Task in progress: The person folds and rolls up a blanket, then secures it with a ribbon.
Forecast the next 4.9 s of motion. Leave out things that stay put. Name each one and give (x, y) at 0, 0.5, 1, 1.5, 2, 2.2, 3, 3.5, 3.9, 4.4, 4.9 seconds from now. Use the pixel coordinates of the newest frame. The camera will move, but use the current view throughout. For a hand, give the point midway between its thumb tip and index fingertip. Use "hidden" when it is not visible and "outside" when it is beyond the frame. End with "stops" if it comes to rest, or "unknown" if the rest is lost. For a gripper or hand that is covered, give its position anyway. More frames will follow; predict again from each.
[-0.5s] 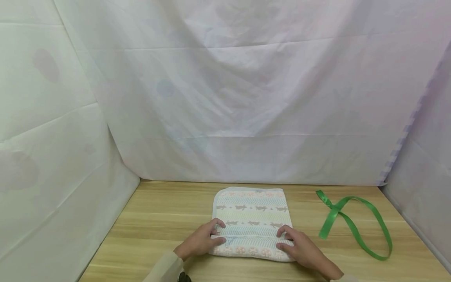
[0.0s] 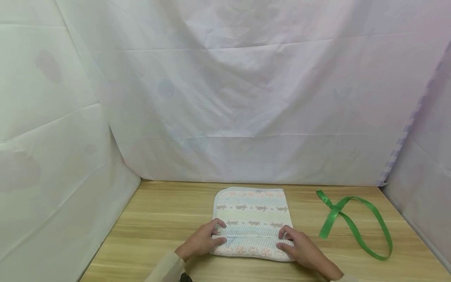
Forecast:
left hand: (227, 237) (226, 237) (232, 242) (229, 250) (228, 246) (227, 244) (228, 238) (226, 230) (225, 226) (225, 228) (225, 231)
right hand: (279, 245) (278, 248) (274, 253) (273, 255) (275, 251) (277, 251) (278, 250) (280, 242) stops

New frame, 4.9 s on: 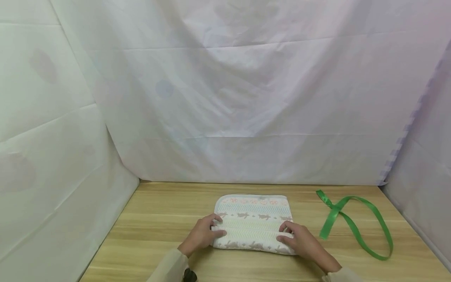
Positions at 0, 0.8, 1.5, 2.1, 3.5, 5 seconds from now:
left hand: (224, 231) (226, 231) (227, 235) (233, 242) (233, 236) (231, 226)
right hand: (280, 239) (280, 240) (278, 244) (276, 249) (279, 243) (280, 232)

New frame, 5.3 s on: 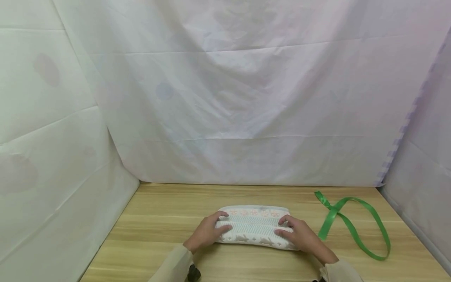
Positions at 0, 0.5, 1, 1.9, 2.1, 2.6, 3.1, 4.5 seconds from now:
white patterned blanket: (254, 227) (254, 227) (254, 226) (254, 225) (254, 225) (256, 232) (256, 237) (257, 233)
left hand: (230, 223) (231, 222) (233, 225) (235, 232) (235, 231) (235, 230) (235, 230) (234, 221)

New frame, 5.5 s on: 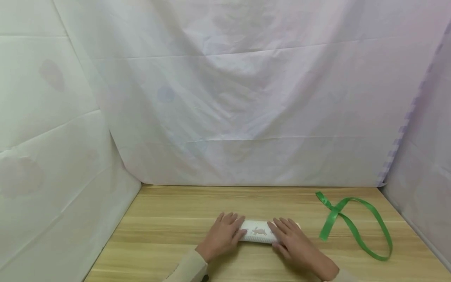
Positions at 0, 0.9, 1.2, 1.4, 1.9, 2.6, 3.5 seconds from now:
white patterned blanket: (258, 232) (258, 228) (257, 227) (257, 222) (257, 204) stops
left hand: (245, 225) (245, 226) (242, 225) (242, 218) (242, 202) (241, 201) (247, 202)
right hand: (272, 236) (274, 230) (275, 226) (275, 220) (275, 202) (273, 202) (267, 208)

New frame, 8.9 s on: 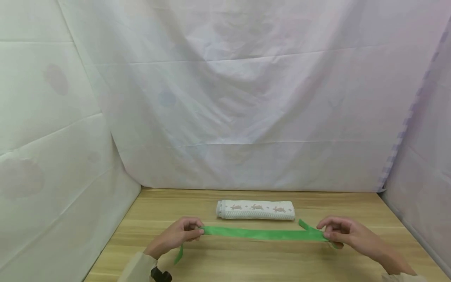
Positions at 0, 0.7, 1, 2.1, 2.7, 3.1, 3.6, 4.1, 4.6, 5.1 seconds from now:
left hand: (203, 235) (187, 235) (185, 233) (177, 234) (176, 232) (184, 220) (211, 211) (232, 209) (245, 211) (243, 207)
right hand: (325, 234) (346, 230) (346, 236) (346, 241) (345, 240) (332, 230) (307, 221) (288, 214) (278, 212) (277, 207)

